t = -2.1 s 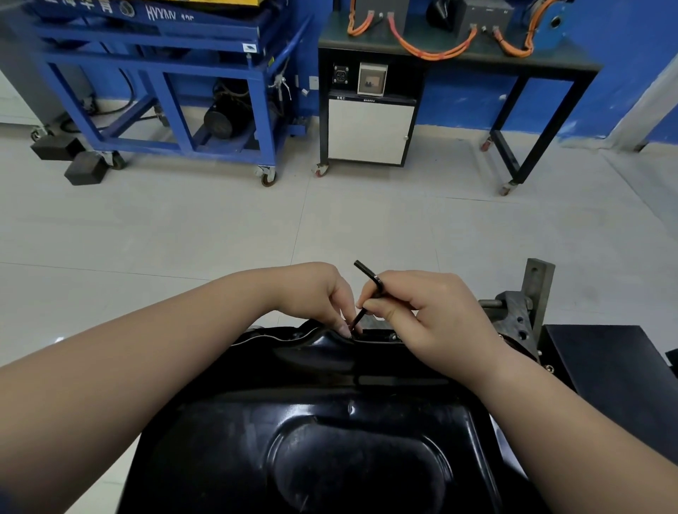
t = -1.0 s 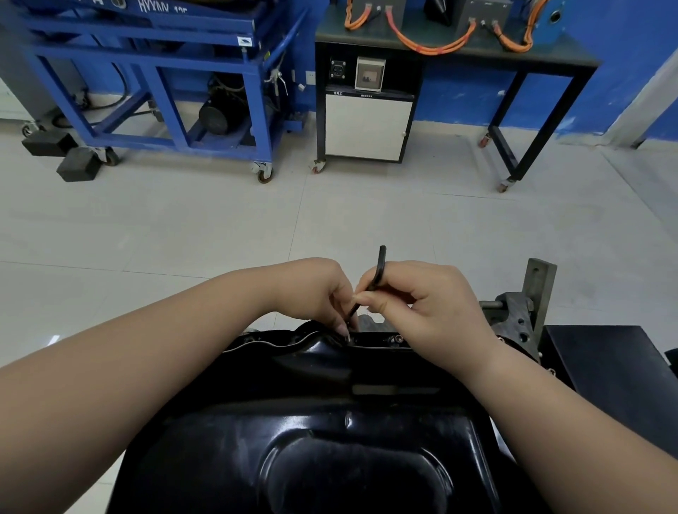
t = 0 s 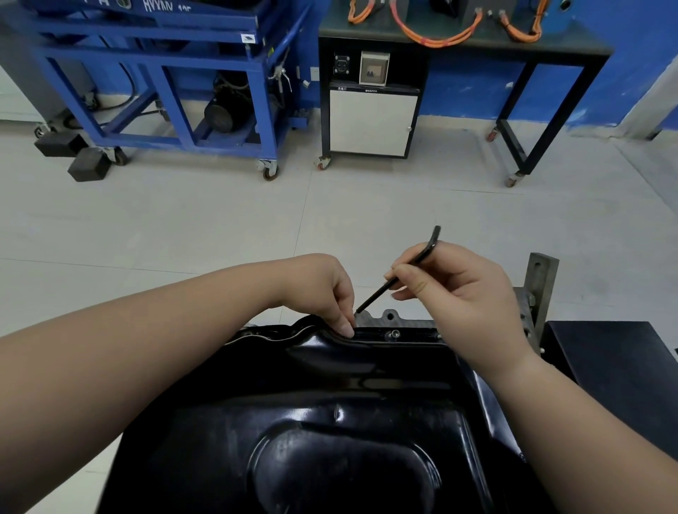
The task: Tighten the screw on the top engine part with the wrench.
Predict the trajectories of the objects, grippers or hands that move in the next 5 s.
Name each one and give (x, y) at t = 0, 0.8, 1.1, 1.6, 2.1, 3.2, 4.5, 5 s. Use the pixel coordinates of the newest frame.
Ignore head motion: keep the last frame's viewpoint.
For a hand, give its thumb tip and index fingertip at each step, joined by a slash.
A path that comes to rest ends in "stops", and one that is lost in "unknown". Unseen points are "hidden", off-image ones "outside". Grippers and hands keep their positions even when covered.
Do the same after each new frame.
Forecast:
black L-shaped hex key: (398, 277) (405, 288) (407, 289) (441, 286) (435, 282) (433, 282) (433, 283) (423, 274)
left hand: (355, 333)/(347, 325) (344, 332)/(347, 322) (351, 333)/(349, 323) (335, 318)/(340, 318) (342, 321)/(340, 320) (339, 324)/(338, 321) (341, 327)/(342, 322) (335, 322)/(337, 317)
right hand: (397, 268)/(392, 270) (400, 277)/(396, 279) (404, 273)/(402, 279) (445, 264)/(442, 272) (438, 260)/(438, 264) (436, 259)/(436, 268) (444, 258)/(433, 267) (439, 247)/(422, 257)

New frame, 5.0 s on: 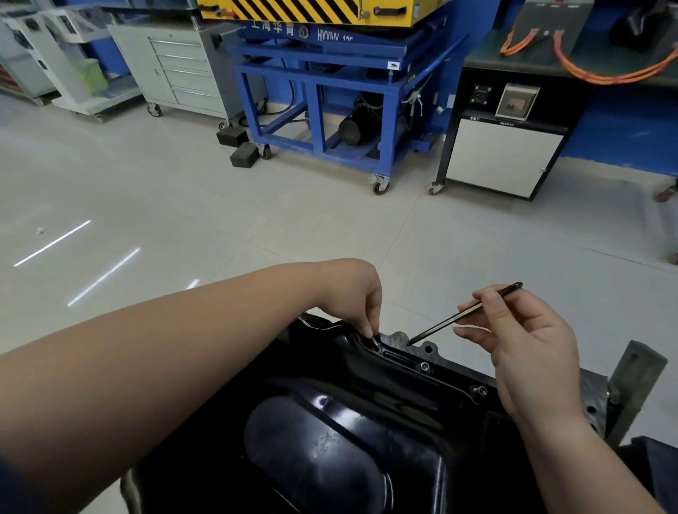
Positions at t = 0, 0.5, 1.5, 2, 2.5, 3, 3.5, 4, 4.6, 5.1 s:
black L-shaped hex key: (464, 314) (466, 313) (412, 312) (410, 326) (407, 326) (399, 329) (396, 315) (396, 305) (381, 314) (373, 311)
left hand: (371, 333)/(375, 329) (380, 342)/(383, 337) (382, 348)/(387, 347) (385, 345)/(391, 349) (382, 341)/(387, 352) (382, 339)/(382, 341) (373, 336)/(372, 337) (382, 347)/(367, 338) (390, 290)/(417, 282) (368, 297)/(364, 311)
right hand: (488, 291)/(469, 297) (491, 291)/(473, 297) (409, 305)/(401, 306) (409, 317)/(400, 316) (406, 320)/(400, 317) (395, 329)/(386, 335) (382, 318)/(381, 325) (373, 317)/(369, 314) (371, 319)/(364, 317) (357, 322)/(362, 316)

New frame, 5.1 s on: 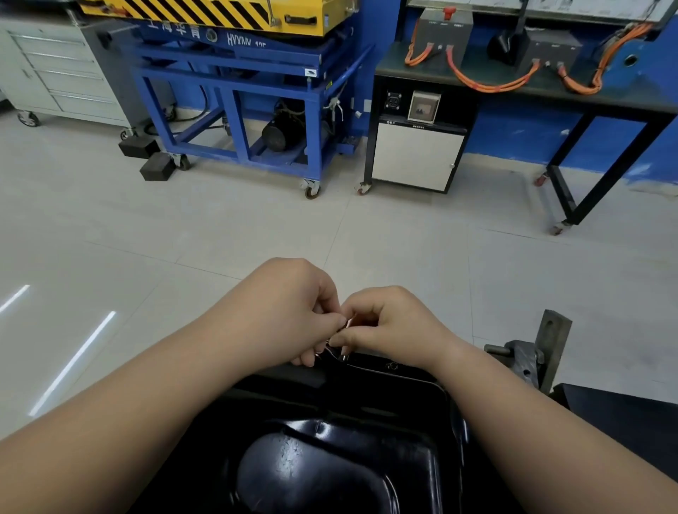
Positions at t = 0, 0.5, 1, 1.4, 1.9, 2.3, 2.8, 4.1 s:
black L-shaped hex key: (345, 326) (330, 335) (330, 345) (331, 347) (330, 346) (340, 351) (329, 345) hidden
left hand: (339, 315)/(339, 329) (337, 308)/(329, 326) (333, 314)/(333, 318) (336, 316)/(331, 319) (332, 321)/(327, 330) (334, 327)/(329, 337) (334, 328)/(331, 338) (331, 327)/(357, 326)
right hand: (329, 339)/(335, 334) (343, 359)/(327, 346) (339, 351)/(326, 345) (339, 355)/(331, 347) (336, 352)/(324, 346) (339, 356)/(335, 354) (341, 357)/(322, 350) (340, 353)/(325, 349)

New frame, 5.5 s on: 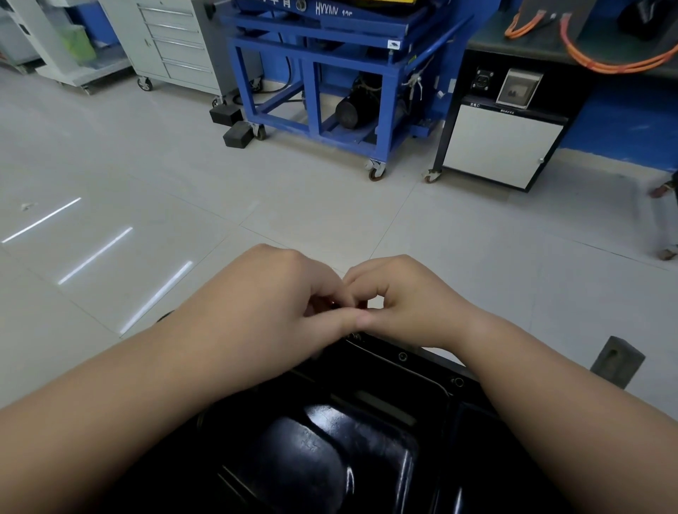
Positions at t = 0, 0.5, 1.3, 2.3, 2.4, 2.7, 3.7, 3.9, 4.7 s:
black L-shaped hex key: (334, 306) (331, 297) (328, 284) (314, 289) (315, 284) (339, 301) (351, 306) (342, 303) (352, 308)
left hand: (389, 331)/(367, 318) (340, 319)/(353, 317) (340, 283)/(331, 265) (348, 284)/(311, 268) (345, 287)/(325, 261) (341, 301)/(352, 305) (353, 303)/(365, 277) (335, 310)/(376, 290) (371, 324)/(375, 297)
right hand: (337, 321)/(345, 321) (328, 327)/(334, 320) (319, 329)/(320, 316) (317, 328)/(342, 312) (315, 329)/(332, 319) (330, 316)/(329, 320) (334, 325)/(344, 316) (331, 326)/(354, 312) (340, 323)/(354, 316)

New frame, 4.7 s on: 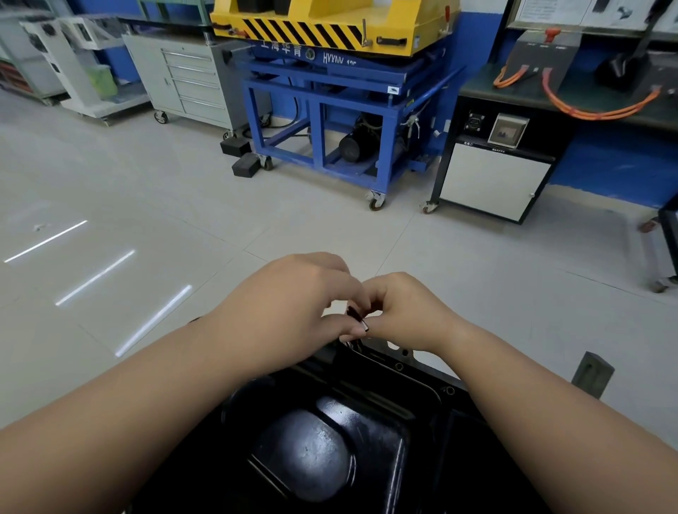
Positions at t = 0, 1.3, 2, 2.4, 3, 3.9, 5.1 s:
black L-shaped hex key: (355, 317) (324, 306) (362, 329) (331, 300) (351, 327) hidden (350, 343)
left hand: (371, 328)/(375, 306) (357, 309)/(340, 314) (359, 323)/(384, 324) (363, 300)/(347, 297) (332, 313)/(375, 326) (338, 309)/(359, 313) (339, 325)/(379, 333)
right hand: (343, 333)/(356, 326) (324, 347)/(351, 330) (346, 334)/(349, 338) (328, 337)/(349, 328) (349, 333)/(346, 335) (343, 328)/(337, 325) (344, 337)/(340, 339)

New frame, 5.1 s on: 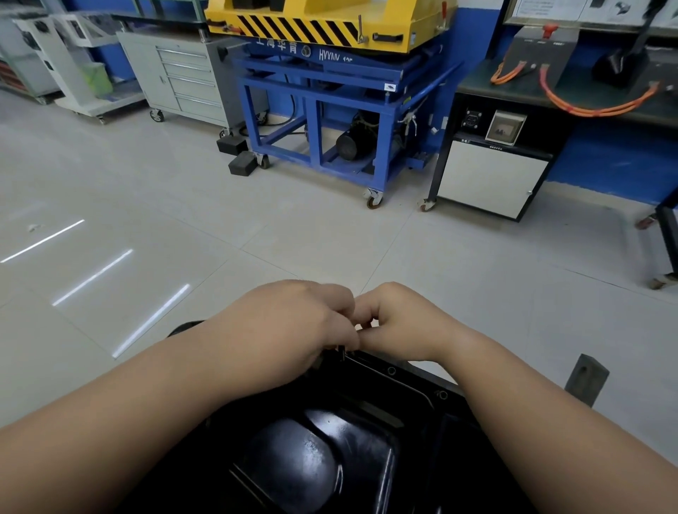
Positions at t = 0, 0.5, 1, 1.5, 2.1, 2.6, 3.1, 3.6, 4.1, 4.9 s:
black L-shaped hex key: (341, 350) (339, 340) (336, 330) (334, 320) (336, 315) (351, 310) (339, 338) (338, 330) (336, 323) hidden
left hand: (329, 332)/(371, 340) (354, 297)/(311, 310) (332, 315)/(342, 298) (335, 301)/(333, 296) (336, 303)/(326, 293) (359, 326)/(342, 303) (354, 321)/(334, 320) (338, 318)/(331, 317) (343, 320)/(339, 309) (344, 321)/(343, 311)
right hand: (336, 343)/(331, 346) (311, 352)/(330, 336) (310, 349)/(333, 333) (327, 334)/(318, 333) (314, 339)/(343, 328) (324, 326)/(341, 331) (327, 335)/(340, 341) (323, 344)/(318, 334) (315, 349)/(332, 337) (320, 348)/(323, 337)

